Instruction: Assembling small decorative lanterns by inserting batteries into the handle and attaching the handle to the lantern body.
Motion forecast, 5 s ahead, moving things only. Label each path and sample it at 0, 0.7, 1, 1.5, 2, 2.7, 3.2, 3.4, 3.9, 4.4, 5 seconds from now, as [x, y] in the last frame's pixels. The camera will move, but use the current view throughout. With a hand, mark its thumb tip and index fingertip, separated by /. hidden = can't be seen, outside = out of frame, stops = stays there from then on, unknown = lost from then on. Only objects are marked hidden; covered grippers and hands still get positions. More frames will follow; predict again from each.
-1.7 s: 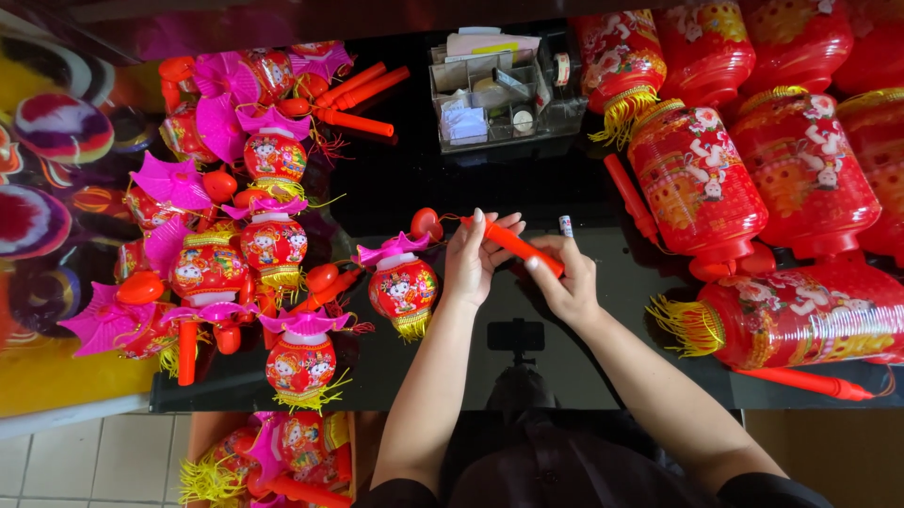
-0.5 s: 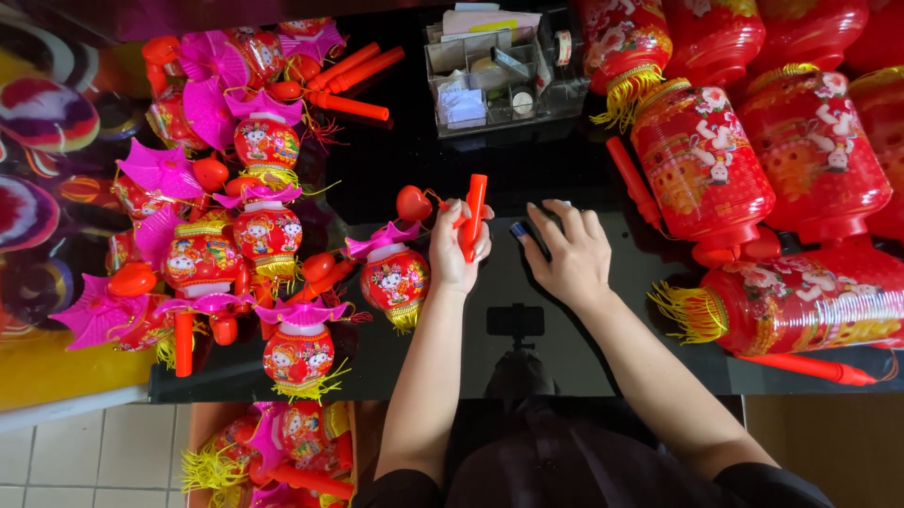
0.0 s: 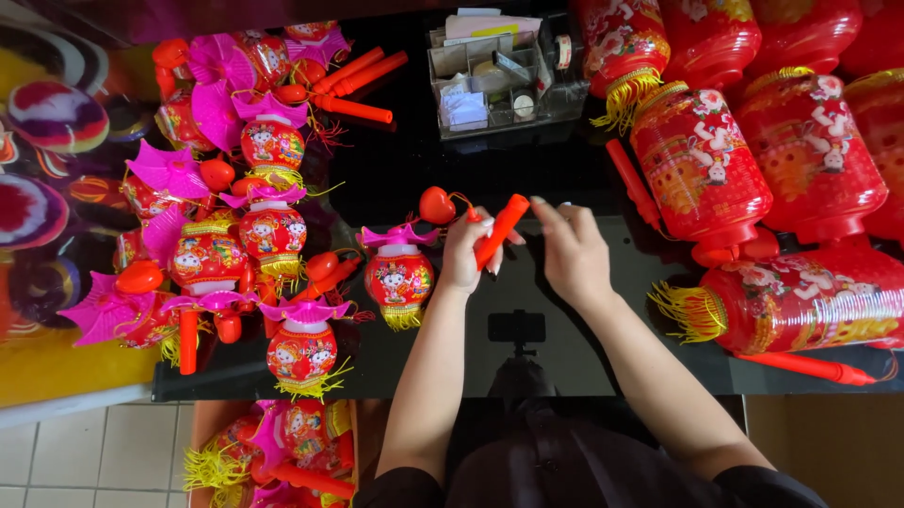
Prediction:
red tube lantern handle: [500, 231] [523, 247] [520, 249] [520, 250] [521, 247] [519, 247] [550, 225] [546, 258] [532, 256] [529, 240] [530, 237]
blue and silver battery: [545, 222] [579, 212] [558, 225] hidden hidden hidden hidden hidden hidden hidden hidden
blue and silver battery: [566, 209] [566, 209] [566, 209] [565, 210] [565, 211] [555, 223] [584, 194] [550, 212] hidden hidden hidden
left hand: [492, 218]/[489, 234] [518, 239]/[512, 250] [519, 240]/[509, 255] [520, 239]/[508, 253] [523, 234]/[511, 250] [521, 234]/[510, 249] [512, 218]/[529, 218] [493, 201]/[505, 191] [521, 221]/[522, 199] [521, 216]/[516, 197] [521, 219]/[512, 192]
right hand: [554, 226]/[539, 206] [584, 213]/[600, 197] [559, 226]/[565, 219] [564, 217]/[559, 210] [584, 204]/[580, 191] [555, 223]/[554, 210] [556, 214]/[546, 199] [539, 239]/[528, 247] [518, 247]/[521, 260] [519, 235]/[519, 235] [525, 244]/[527, 227]

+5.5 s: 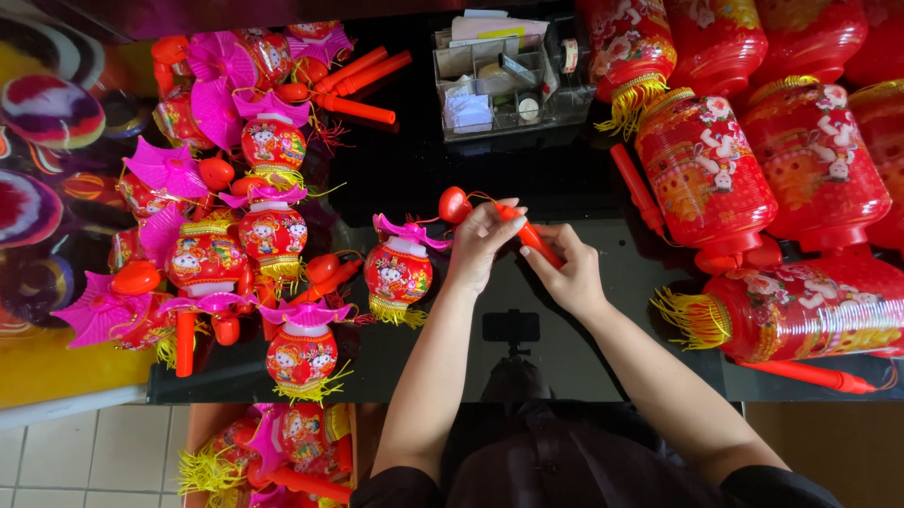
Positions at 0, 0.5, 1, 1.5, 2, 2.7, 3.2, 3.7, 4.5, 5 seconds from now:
red tube lantern handle: [538, 246] [535, 246] [546, 262] [545, 258] [544, 262] [542, 257] [543, 259] [545, 264] [538, 248] [540, 265]
left hand: [524, 222]/[515, 198] [525, 225]/[513, 194] [523, 226]/[516, 198] [524, 226]/[516, 197] [522, 228]/[517, 199] [525, 228]/[519, 199] [525, 229]/[519, 199] [523, 230]/[519, 200] [526, 229]/[519, 199] [527, 228]/[530, 210]
right hand: [526, 251]/[535, 229] [530, 238]/[517, 259] [542, 238]/[519, 246] [538, 240]/[524, 238] [541, 237]/[522, 244] [526, 253]/[536, 243] [531, 253]/[532, 245] [541, 240]/[527, 247] [530, 250]/[528, 234] [544, 232]/[526, 275]

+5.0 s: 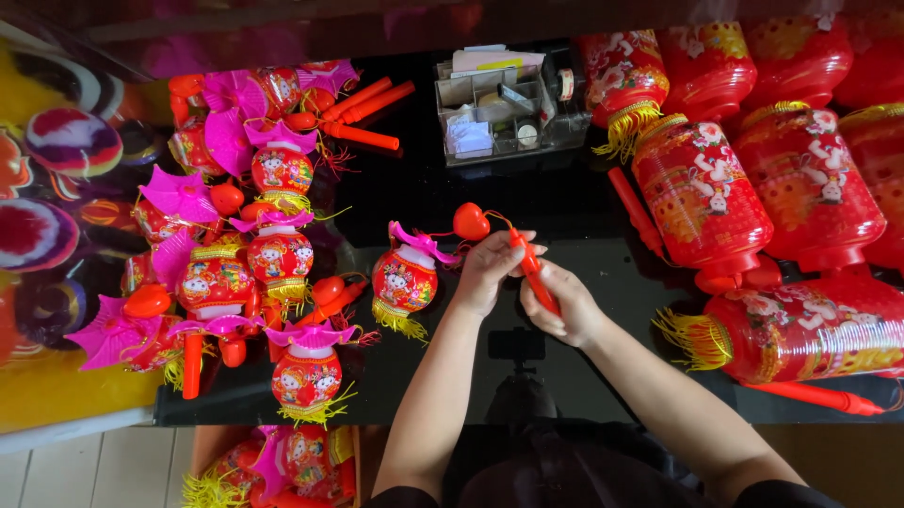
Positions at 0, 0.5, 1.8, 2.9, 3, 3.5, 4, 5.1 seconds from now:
left hand: [527, 250]/[530, 233] [534, 251]/[529, 247] [534, 246]/[542, 234] [536, 247]/[542, 246] [536, 247]/[542, 244] [537, 246]/[544, 245] [538, 249]/[544, 246] [536, 251]/[543, 238]
right hand: [543, 255]/[527, 297] [537, 269]/[525, 287] stops

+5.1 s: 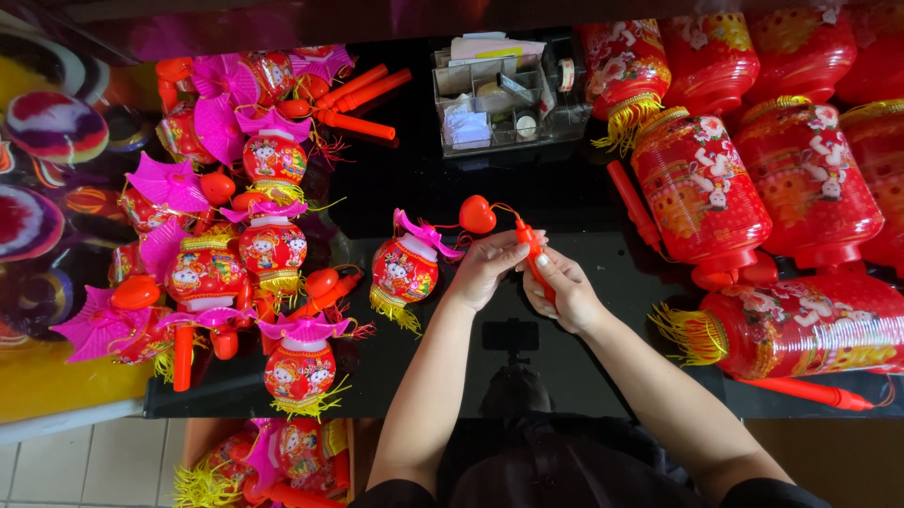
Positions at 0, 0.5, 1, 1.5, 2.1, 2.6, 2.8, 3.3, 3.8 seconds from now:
small red lantern with pink top and yellow tassel: [405, 270] [405, 270] [405, 270] [461, 262] [495, 253] [488, 247] [489, 244] [485, 235] [484, 229]
red tube lantern handle: [544, 278] [544, 278] [557, 265] [578, 269] [570, 263] [551, 253] [555, 250] [551, 246] [549, 246]
left hand: [534, 243]/[542, 231] [534, 245]/[542, 232] [504, 275]/[500, 258] [465, 234]/[448, 205] [485, 269]/[486, 214] [492, 252]/[485, 214] [491, 240]/[485, 216] [487, 236]/[480, 210] [486, 238]/[475, 202]
right hand: [539, 253]/[526, 273] [540, 253]/[525, 274] [548, 248]/[541, 253] [596, 237]/[559, 246] [591, 245]/[554, 253] [560, 221]/[529, 230] [564, 216]/[535, 227] [558, 218]/[536, 224] [557, 222]/[532, 226]

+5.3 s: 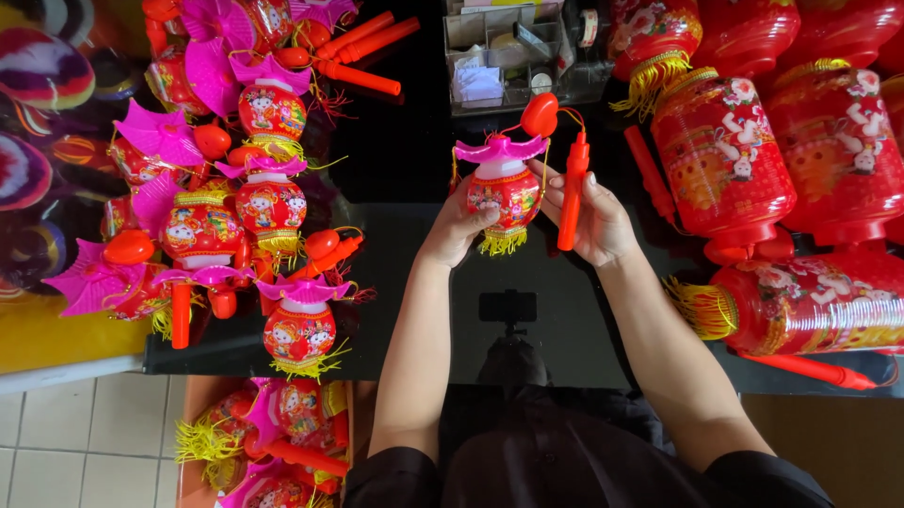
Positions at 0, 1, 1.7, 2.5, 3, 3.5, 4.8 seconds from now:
small red lantern with pink top and yellow tassel: [503, 196] [504, 224] [505, 227] [505, 228] [501, 220] [495, 214] [492, 213]
red tube lantern handle: [571, 210] [555, 231] [553, 230] [552, 230] [551, 229] [562, 230] [572, 227]
left hand: [506, 210]/[500, 168] [490, 225]/[508, 206] [490, 219]/[508, 208] [492, 219]/[508, 205] [487, 216]/[501, 195] [482, 209]/[496, 192] [476, 211]/[492, 189]
right hand: [582, 172]/[551, 184] [564, 190]/[536, 199] [564, 194]/[537, 201] [563, 194]/[536, 199] [557, 196]/[534, 201] [562, 193]/[538, 203] [575, 188]/[548, 198]

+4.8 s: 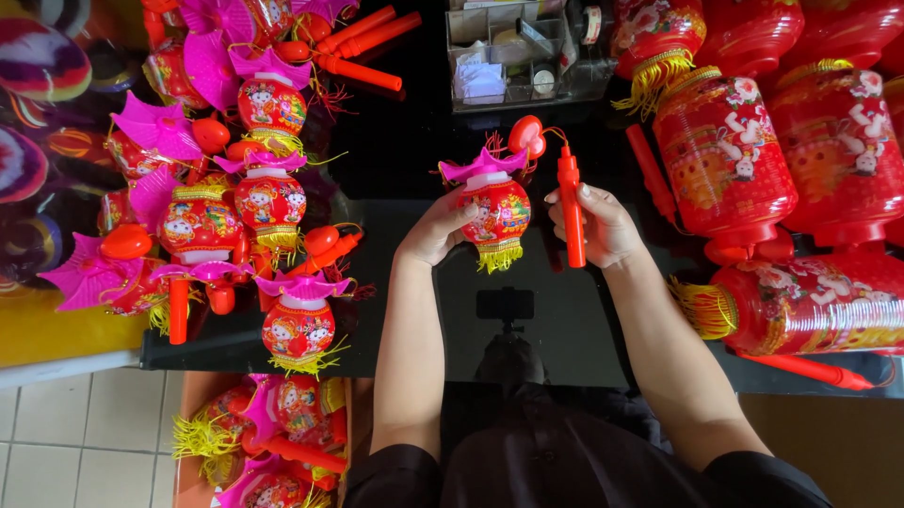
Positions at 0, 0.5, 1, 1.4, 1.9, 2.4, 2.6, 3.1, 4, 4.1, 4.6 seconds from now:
small red lantern with pink top and yellow tassel: [493, 210] [498, 231] [512, 291] [513, 285] [490, 283] [439, 234] stops
red tube lantern handle: [573, 226] [575, 225] [577, 276] [578, 271] [564, 289] [584, 270] [585, 261] [576, 255] [577, 231] stops
left hand: [478, 208]/[494, 187] [515, 279]/[497, 206] [490, 332]/[498, 292] [505, 342]/[497, 269] [507, 290]/[481, 279] [546, 310]/[537, 296] [600, 266]/[560, 251] [554, 207]/[561, 193] [527, 195]/[531, 190] stops
right hand: [577, 186]/[550, 196] [560, 246]/[560, 237] [577, 303]/[561, 308] [585, 318]/[566, 293] [564, 253]/[553, 261] [584, 233]/[550, 236] [587, 236]/[569, 235] [572, 238]/[557, 237] [584, 244]/[598, 234] [581, 246]/[599, 234] [582, 260]/[607, 220]

